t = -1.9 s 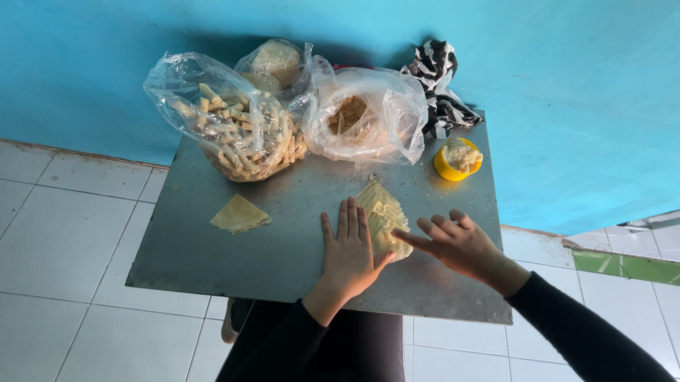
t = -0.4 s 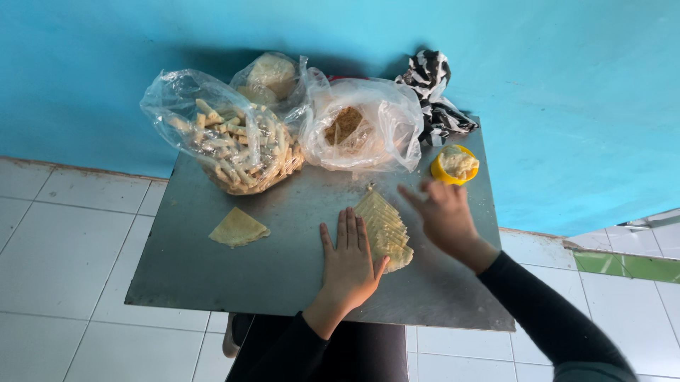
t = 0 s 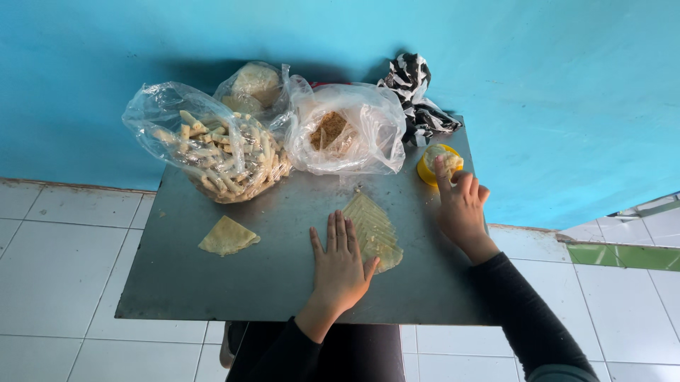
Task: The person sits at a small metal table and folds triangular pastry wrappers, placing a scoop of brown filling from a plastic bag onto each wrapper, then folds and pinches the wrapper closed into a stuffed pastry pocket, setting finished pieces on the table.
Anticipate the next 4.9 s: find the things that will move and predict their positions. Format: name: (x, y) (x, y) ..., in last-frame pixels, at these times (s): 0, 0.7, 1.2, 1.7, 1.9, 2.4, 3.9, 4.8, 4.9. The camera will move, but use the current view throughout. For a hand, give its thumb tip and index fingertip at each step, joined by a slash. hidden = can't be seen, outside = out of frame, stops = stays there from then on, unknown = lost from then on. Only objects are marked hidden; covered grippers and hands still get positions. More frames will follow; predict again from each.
triangular pastry wrapper: (386, 256) (386, 256) (386, 256) (386, 256) (386, 256) (386, 256) (322, 235) (316, 239) (317, 241)
small clear plastic spoon: hidden hidden hidden hidden hidden hidden (331, 146) (349, 194) (345, 219)
left hand: (377, 257)/(346, 219) (375, 256)/(344, 218) (377, 255)/(346, 217) (364, 261)/(355, 253) (364, 258)/(357, 254) (380, 246)/(376, 242) (317, 236)/(312, 233) (311, 244)/(304, 237) (311, 245)/(304, 236)
right hand: (446, 201)/(438, 161) (455, 200)/(439, 172) (470, 209)/(448, 184) (401, 261)/(377, 247) (401, 264)/(391, 256) (409, 247)/(411, 228) (334, 147)/(330, 141) (395, 192)/(382, 191) (389, 216)/(375, 215)

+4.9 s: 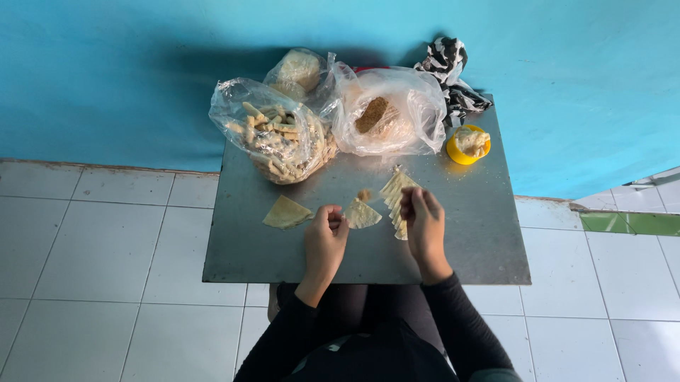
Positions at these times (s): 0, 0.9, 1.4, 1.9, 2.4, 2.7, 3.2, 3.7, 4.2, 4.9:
triangular pastry wrapper: (362, 215) (363, 214) (363, 214) (363, 215) (360, 212) (358, 213) (356, 209) (357, 209) (356, 204) (355, 202)
small clear plastic spoon: (376, 194) (369, 222) hidden hidden hidden hidden hidden hidden hidden hidden
left hand: (346, 218)/(340, 210) (349, 215)/(343, 207) (349, 211)/(347, 205) (355, 214)/(351, 211) (350, 222)/(353, 215) (350, 221)/(355, 215) (351, 218)/(352, 212) (354, 204)/(353, 202) (356, 204)/(348, 201) (354, 196)/(348, 195)
right hand: (418, 191)/(405, 190) (387, 231)/(381, 226) (424, 154)/(415, 153) (379, 219)/(384, 211) (378, 217)/(379, 213) (367, 218)/(370, 204) (359, 223)/(358, 212) (355, 205)/(361, 199) (356, 203)/(363, 198) (357, 200)/(366, 192)

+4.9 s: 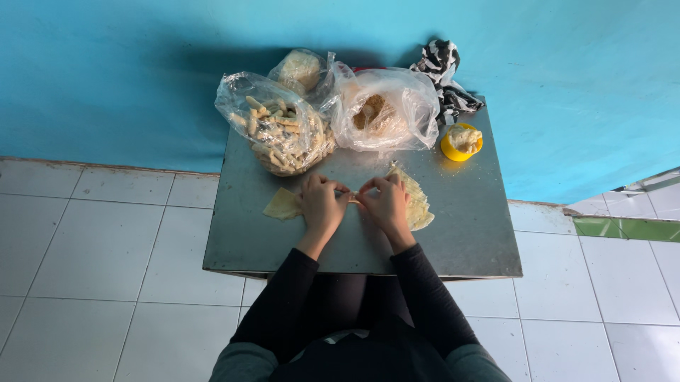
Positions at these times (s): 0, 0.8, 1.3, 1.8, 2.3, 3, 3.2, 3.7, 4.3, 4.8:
triangular pastry wrapper: hidden hidden (409, 220) (402, 214) (426, 198) (357, 211) (367, 215) (376, 208) (356, 213) (354, 213)
small clear plastic spoon: hidden hidden hidden hidden hidden (367, 125) (365, 121) (374, 111) (380, 123) (367, 203)
left hand: (351, 194)/(346, 193) (360, 185)/(349, 181) (267, 106)/(258, 98) (386, 226)/(387, 222) (387, 221)/(386, 219) (350, 202)/(341, 191) (364, 205)/(363, 194) (372, 203)/(374, 191) (345, 217)/(335, 201) (338, 217)/(331, 204)
right hand: (354, 199)/(363, 191) (380, 174)/(386, 169) (416, 230)/(419, 217) (400, 237)/(399, 228) (433, 185)/(432, 185) (371, 146)/(365, 126) (365, 138)/(361, 127) (384, 101)/(385, 102) (406, 103)/(395, 111) (401, 192)/(390, 195)

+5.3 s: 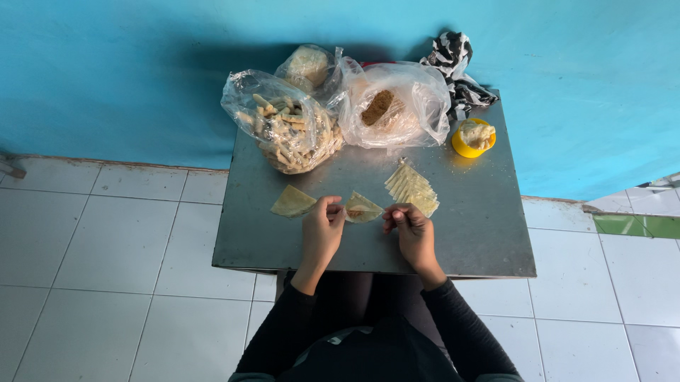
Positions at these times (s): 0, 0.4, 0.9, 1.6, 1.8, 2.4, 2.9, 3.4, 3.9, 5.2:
triangular pastry wrapper: (362, 209) (362, 210) (367, 210) (362, 210) (360, 209) (356, 206) (357, 208) (358, 203) (355, 197) hidden
small clear plastic spoon: (370, 212) (405, 188) hidden hidden hidden hidden hidden hidden hidden hidden
left hand: (345, 210)/(339, 199) (343, 210)/(344, 203) (359, 217)/(358, 215) (353, 225)/(356, 213) (353, 224)/(355, 214) (357, 218)/(353, 209) (358, 211)/(353, 208) (357, 204)/(350, 201) (350, 193)/(343, 194) (277, 106)/(267, 91)
right hand: (395, 211)/(388, 211) (436, 183)/(423, 186) (382, 195)/(387, 182) (376, 210)/(379, 206) (370, 215)/(372, 204) (362, 214)/(359, 212) (364, 218)/(367, 209) (363, 201)/(362, 195) (359, 190)/(362, 186) (414, 221)/(417, 210)

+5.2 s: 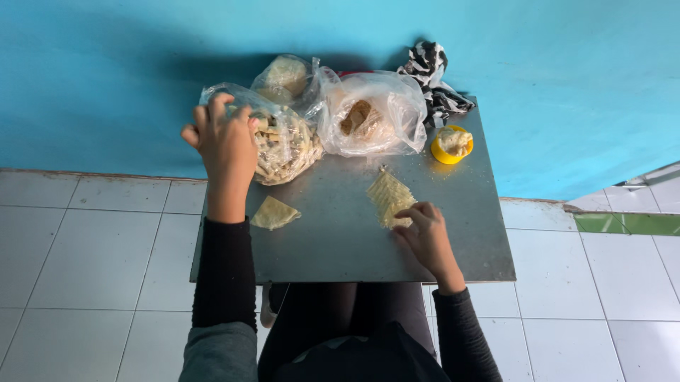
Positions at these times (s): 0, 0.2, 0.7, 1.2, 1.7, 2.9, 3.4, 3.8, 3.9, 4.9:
triangular pastry wrapper: (399, 215) (393, 213) (394, 216) (402, 205) (351, 214) stops
small clear plastic spoon: hidden hidden hidden hidden (367, 134) (368, 127) (371, 166) (358, 208) (357, 210) hidden
left hand: (256, 116)/(245, 102) (343, 181)/(344, 174) (390, 215)/(384, 208) (357, 195)/(360, 193) (342, 208)/(334, 196) (342, 218)/(335, 207) (340, 216)/(334, 206) (336, 216)/(328, 205) (335, 216)/(328, 205) (346, 217)/(344, 214)
right hand: (398, 228)/(401, 216) (391, 226)/(390, 222) (403, 210)/(401, 210) (401, 182)/(403, 179) (374, 154)/(370, 138) (386, 112)/(375, 119) (407, 161)/(393, 161) (385, 204)/(376, 205) (383, 208)/(375, 208) (366, 205)/(372, 193)

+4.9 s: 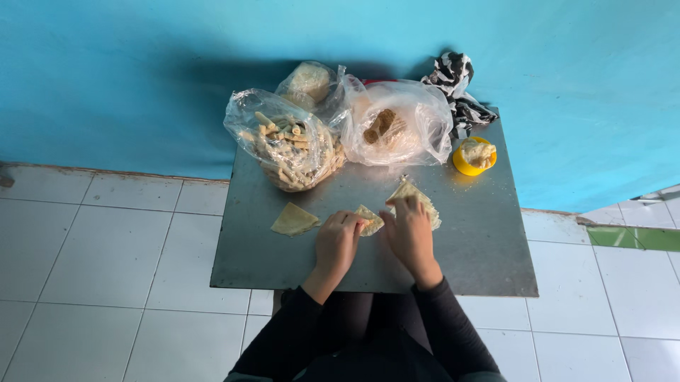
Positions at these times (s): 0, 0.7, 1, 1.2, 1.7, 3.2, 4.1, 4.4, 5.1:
triangular pastry wrapper: hidden hidden hidden hidden hidden (406, 215) (371, 220) (371, 223) (370, 226)
left hand: (362, 224)/(360, 221) (354, 228)/(357, 223) (359, 213)/(356, 212) (359, 221)/(355, 221) (361, 219)/(356, 214) (388, 222)/(390, 214) (359, 214)/(355, 209) (355, 223)/(351, 222) (356, 224)/(351, 219)
right hand: (382, 213)/(388, 201) (365, 233)/(364, 222) (363, 217)/(368, 208) (368, 220)/(368, 216) (366, 218)/(368, 211) (404, 228)/(404, 224) (402, 166)/(400, 159) (386, 162)/(388, 143) (405, 126)/(397, 128)

